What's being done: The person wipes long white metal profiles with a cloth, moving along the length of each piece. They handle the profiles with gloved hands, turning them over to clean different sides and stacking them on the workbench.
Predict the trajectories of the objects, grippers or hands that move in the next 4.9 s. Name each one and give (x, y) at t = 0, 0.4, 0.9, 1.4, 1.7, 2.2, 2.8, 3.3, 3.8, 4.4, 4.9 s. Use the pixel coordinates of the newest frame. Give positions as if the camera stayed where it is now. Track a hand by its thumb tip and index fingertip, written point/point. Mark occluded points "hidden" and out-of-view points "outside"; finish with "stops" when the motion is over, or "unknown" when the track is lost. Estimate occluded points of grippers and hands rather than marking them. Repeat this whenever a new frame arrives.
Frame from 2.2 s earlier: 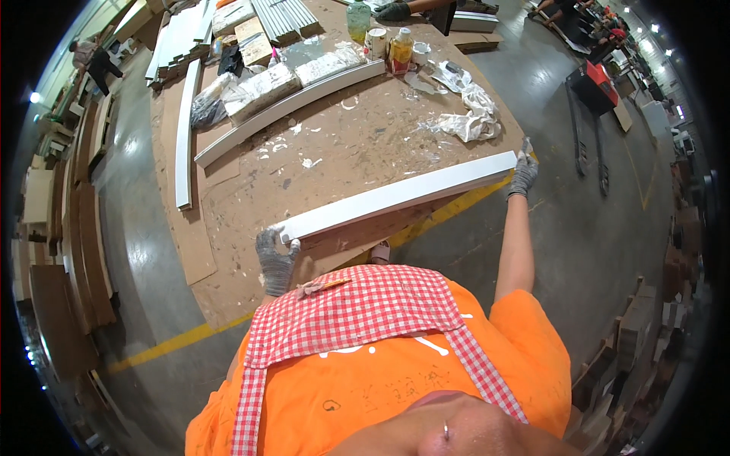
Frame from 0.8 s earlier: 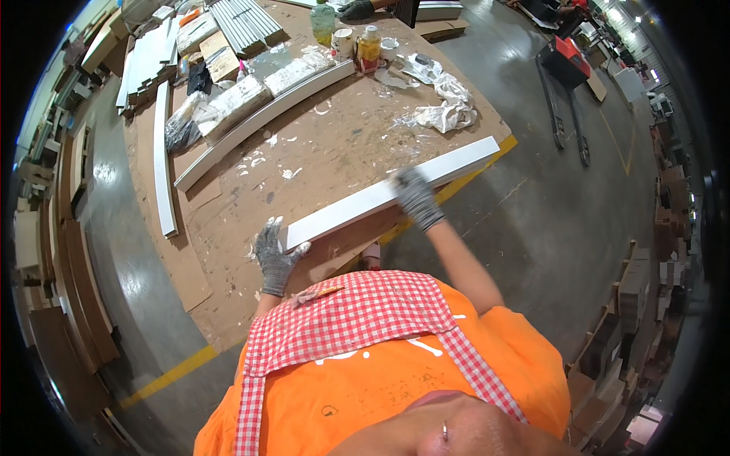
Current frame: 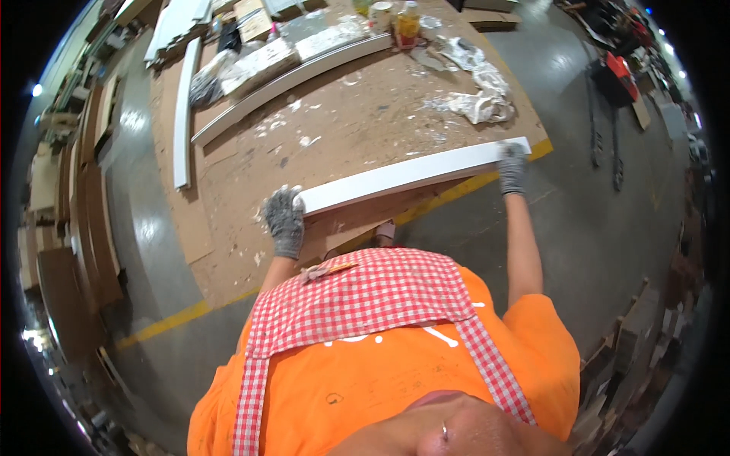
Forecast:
long white profile: (413, 171) (409, 173) (405, 176) (360, 150) (296, 135) (286, 116) (291, 97) stops
small metal blade: hidden (530, 147) (511, 151) (465, 124) (449, 129) stops
left hand: (298, 201)/(296, 190) (352, 208)/(342, 177) (365, 200)/(366, 176) (303, 199)/(302, 180) (247, 190)/(244, 175) (237, 160)/(235, 149) (245, 122)/(246, 119) (248, 117)/(245, 109) (252, 113)/(237, 111) stops
right hand: (507, 146)/(508, 150) (526, 155)/(526, 157) (506, 159)/(504, 159) (461, 131)/(459, 135) (447, 141)/(451, 144) stops

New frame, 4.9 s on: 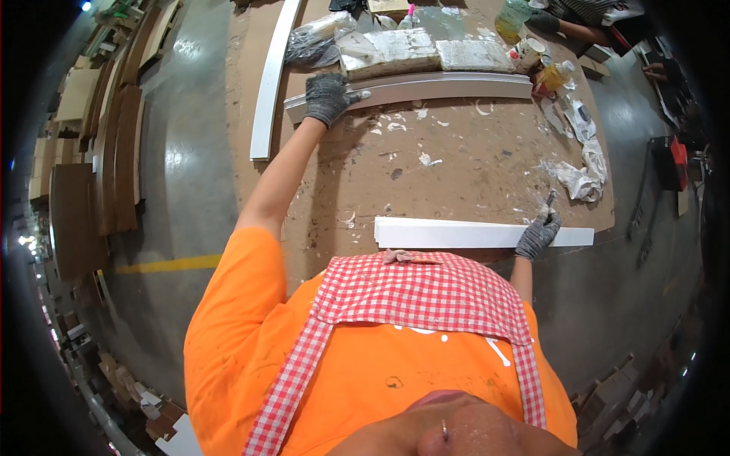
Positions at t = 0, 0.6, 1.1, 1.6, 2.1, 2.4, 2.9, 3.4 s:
long white profile: (488, 235) (488, 236) (498, 232) (499, 232) (496, 230) (511, 226) (498, 230) (499, 229)
small metal blade: (550, 199) (542, 197) (426, 222) (606, 251) (593, 218) (614, 226) (607, 222) (600, 218)
left hand: (366, 98)/(344, 85) (386, 245)/(382, 212) (394, 244)/(389, 218) (385, 241)/(380, 213) (382, 241)/(375, 217) (408, 234)/(407, 217) (414, 247)/(420, 229) (411, 244)/(404, 214)
right hand: (546, 208)/(547, 211) (538, 207)/(541, 206) (433, 232)/(438, 230) (602, 254)/(601, 260) (592, 224)/(592, 227) (611, 229)/(607, 230) (606, 235)/(602, 232) (594, 225)/(594, 222)

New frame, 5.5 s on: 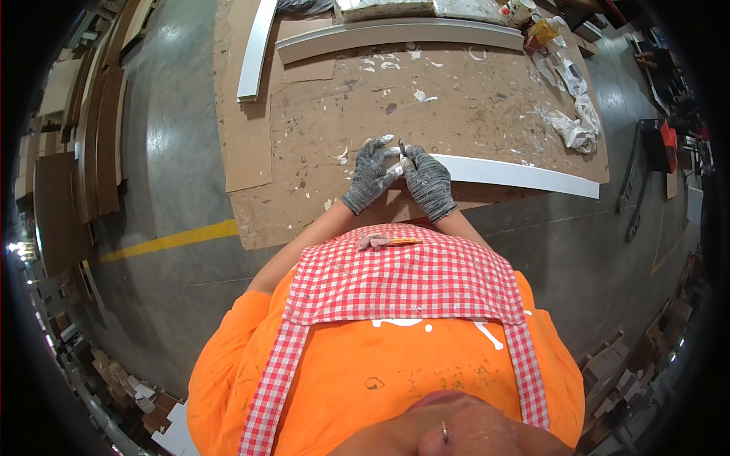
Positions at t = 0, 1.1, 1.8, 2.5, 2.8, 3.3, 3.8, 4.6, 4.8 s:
small metal blade: (403, 149) hidden (586, 194) (595, 202) (598, 205) (602, 210) (595, 186) (601, 173) (596, 168)
left hand: (400, 172)/(396, 151) (397, 170)/(393, 152) (421, 157)/(418, 141) (416, 154)/(415, 149) (411, 156)/(410, 153) (409, 161)/(405, 149) (400, 177)/(410, 156) (374, 107)/(394, 147) (367, 115)/(378, 144)
right hand: (406, 160)/(408, 152) (465, 167)/(468, 159) (584, 195)/(583, 190) (596, 191)/(597, 184) (573, 188)/(572, 183) (598, 208)/(599, 209) (593, 190)/(592, 190) (600, 178)/(597, 177) (596, 174)/(593, 175)

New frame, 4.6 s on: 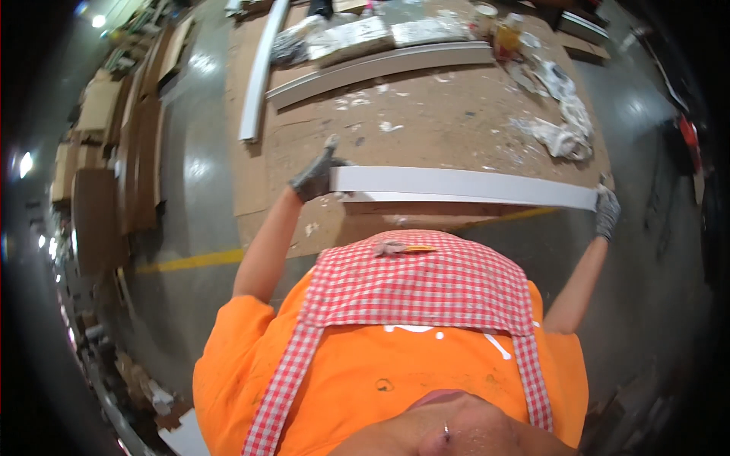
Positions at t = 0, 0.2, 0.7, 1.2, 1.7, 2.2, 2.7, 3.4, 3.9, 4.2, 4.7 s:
long white profile: (470, 185) (464, 185) (422, 166) (389, 104) (384, 84) (384, 82) (389, 81) (380, 87) (386, 83) (380, 78) (382, 74)
small metal blade: (603, 180) (596, 176) (562, 145) (513, 74) (507, 73) (501, 72) (508, 64) (500, 62) (502, 61) (504, 60) (490, 159)
left hand: (333, 142)/(359, 175) (331, 150)/(346, 174) (272, 171)/(285, 173) (257, 128)/(264, 133) (263, 103)/(268, 103) (271, 104)/(266, 101) (301, 108)/(274, 101) (297, 114)/(264, 113) (300, 109)/(267, 107) (292, 109)/(260, 110) (340, 192)/(323, 164)
right hand: (603, 186)/(600, 186) (596, 182)/(595, 184) (564, 150)/(559, 154) (511, 73)/(512, 78) (501, 59)/(500, 61) (496, 73)/(498, 73) (506, 64)/(505, 65) (498, 61)/(498, 63) (504, 62)/(505, 64) (500, 64)/(499, 65) (485, 160)/(484, 165)

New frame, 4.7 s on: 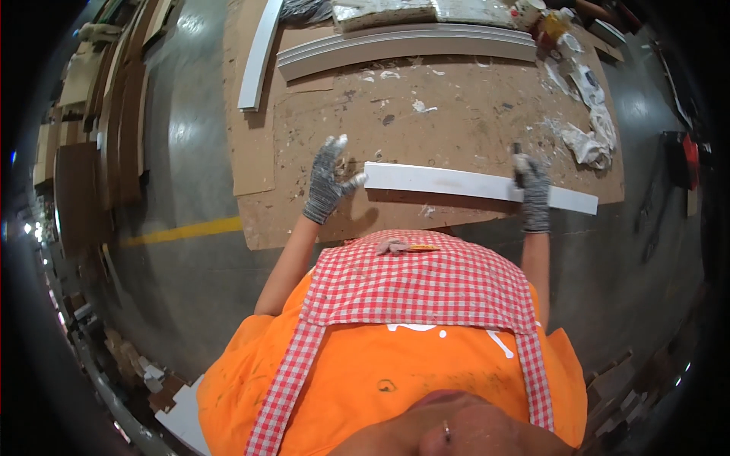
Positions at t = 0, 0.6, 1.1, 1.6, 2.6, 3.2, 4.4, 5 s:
long white profile: (485, 186) (495, 182) (496, 182) (505, 186) (508, 187) (487, 187) (507, 187) (496, 180)
small metal blade: (517, 152) (370, 169) (430, 169) (461, 174) (521, 130) stops
crumpled white cloth: (591, 141) (591, 141) (591, 141) (591, 141) (584, 138) (559, 159) (539, 198) (620, 165)
left hand: (363, 174)/(346, 142) (376, 182)/(373, 154) (377, 184)/(370, 154) (375, 166)/(374, 152) (372, 163)/(373, 157) (343, 172)/(336, 155) (376, 185)/(368, 158) (363, 184)/(353, 153)
right hand: (520, 157)/(517, 162) (379, 180)/(385, 176) (436, 176)/(433, 169) (471, 182)/(471, 182) (594, 131)/(609, 141) (570, 166)/(569, 158) (524, 184)/(537, 178) (620, 152)/(624, 143)

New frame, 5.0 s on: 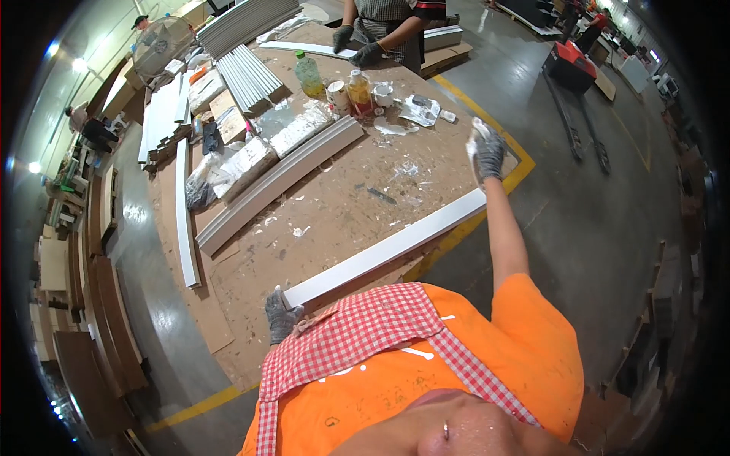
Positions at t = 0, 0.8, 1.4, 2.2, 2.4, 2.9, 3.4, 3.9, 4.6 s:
small metal blade: (382, 196) (382, 196) (382, 196) (377, 193) (378, 192) (379, 193) (377, 193) (366, 197) (354, 230)
crumpled white cloth: (481, 146) (439, 160) stops
left hand: (300, 308)/(280, 289) (290, 299)/(286, 296) (299, 298)/(291, 290) (286, 290)/(278, 281) (285, 285)/(277, 277) (286, 282)/(279, 272) (287, 285)/(280, 277) (290, 290)/(282, 281) (308, 299)/(296, 286)
right hand: (479, 134)/(477, 124) (475, 178)/(491, 174) (505, 189)/(507, 180) (385, 196)/(388, 197) (383, 192)/(390, 195) (386, 195)/(391, 194) (386, 196)/(389, 195) (373, 208)/(378, 206) (359, 240)/(366, 245)

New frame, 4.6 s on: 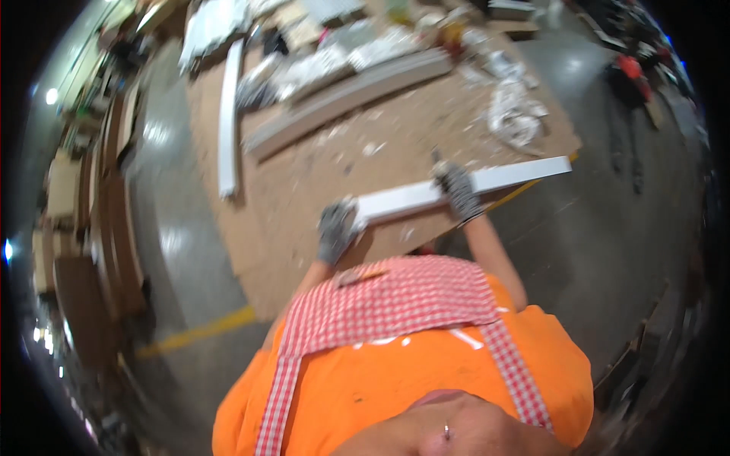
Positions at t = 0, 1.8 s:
small metal blade: (437, 158) (566, 162)
left hand: (364, 224)/(354, 207) (352, 201)/(351, 192)
right hand: (436, 172)/(440, 178) (556, 166)/(554, 168)

